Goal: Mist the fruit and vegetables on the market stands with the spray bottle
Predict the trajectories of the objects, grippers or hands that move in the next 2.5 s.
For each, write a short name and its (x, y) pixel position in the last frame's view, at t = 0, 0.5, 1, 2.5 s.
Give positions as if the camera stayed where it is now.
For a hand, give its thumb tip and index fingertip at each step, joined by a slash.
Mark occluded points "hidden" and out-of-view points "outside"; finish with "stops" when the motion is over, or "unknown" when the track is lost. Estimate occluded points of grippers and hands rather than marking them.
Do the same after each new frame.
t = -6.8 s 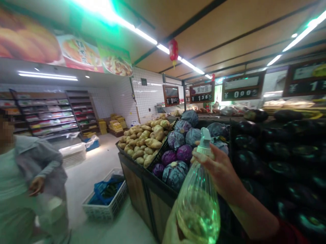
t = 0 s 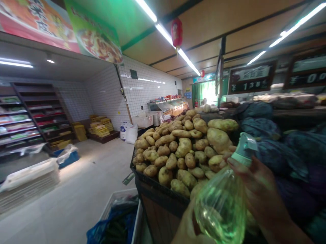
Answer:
clear green spray bottle: (226, 197) (202, 188) (175, 171) (158, 186)
left hand: outside/(216, 185) (186, 228)/(206, 179) (162, 206)/(176, 169) (147, 226)/(163, 196)
right hand: (226, 157)/(228, 152) (211, 147)/(217, 144) (179, 136)/(182, 139) (155, 153)/(161, 150)

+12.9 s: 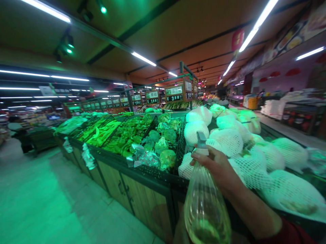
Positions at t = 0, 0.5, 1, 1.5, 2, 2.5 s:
clear green spray bottle: (205, 197) (179, 183) (156, 170) (141, 166) (142, 164) (151, 157)
right hand: (192, 152)/(193, 152) (170, 149)/(173, 147) (150, 142)/(155, 142) (139, 140)/(148, 139) (134, 141)/(139, 142) (146, 137)/(151, 137)

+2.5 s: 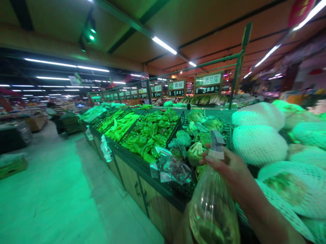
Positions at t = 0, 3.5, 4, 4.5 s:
clear green spray bottle: (214, 198) (129, 133) (135, 136) (125, 143)
right hand: (202, 154)/(204, 152) (127, 121)/(134, 121) (131, 118)/(141, 118) (119, 123)/(127, 123)

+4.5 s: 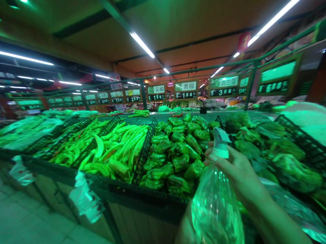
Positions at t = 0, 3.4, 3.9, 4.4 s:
clear green spray bottle: (218, 195) (184, 191) (168, 190) (173, 191)
right hand: (207, 153)/(208, 147) (176, 164)/(183, 154) (160, 163)/(169, 154) (154, 162)/(163, 153)

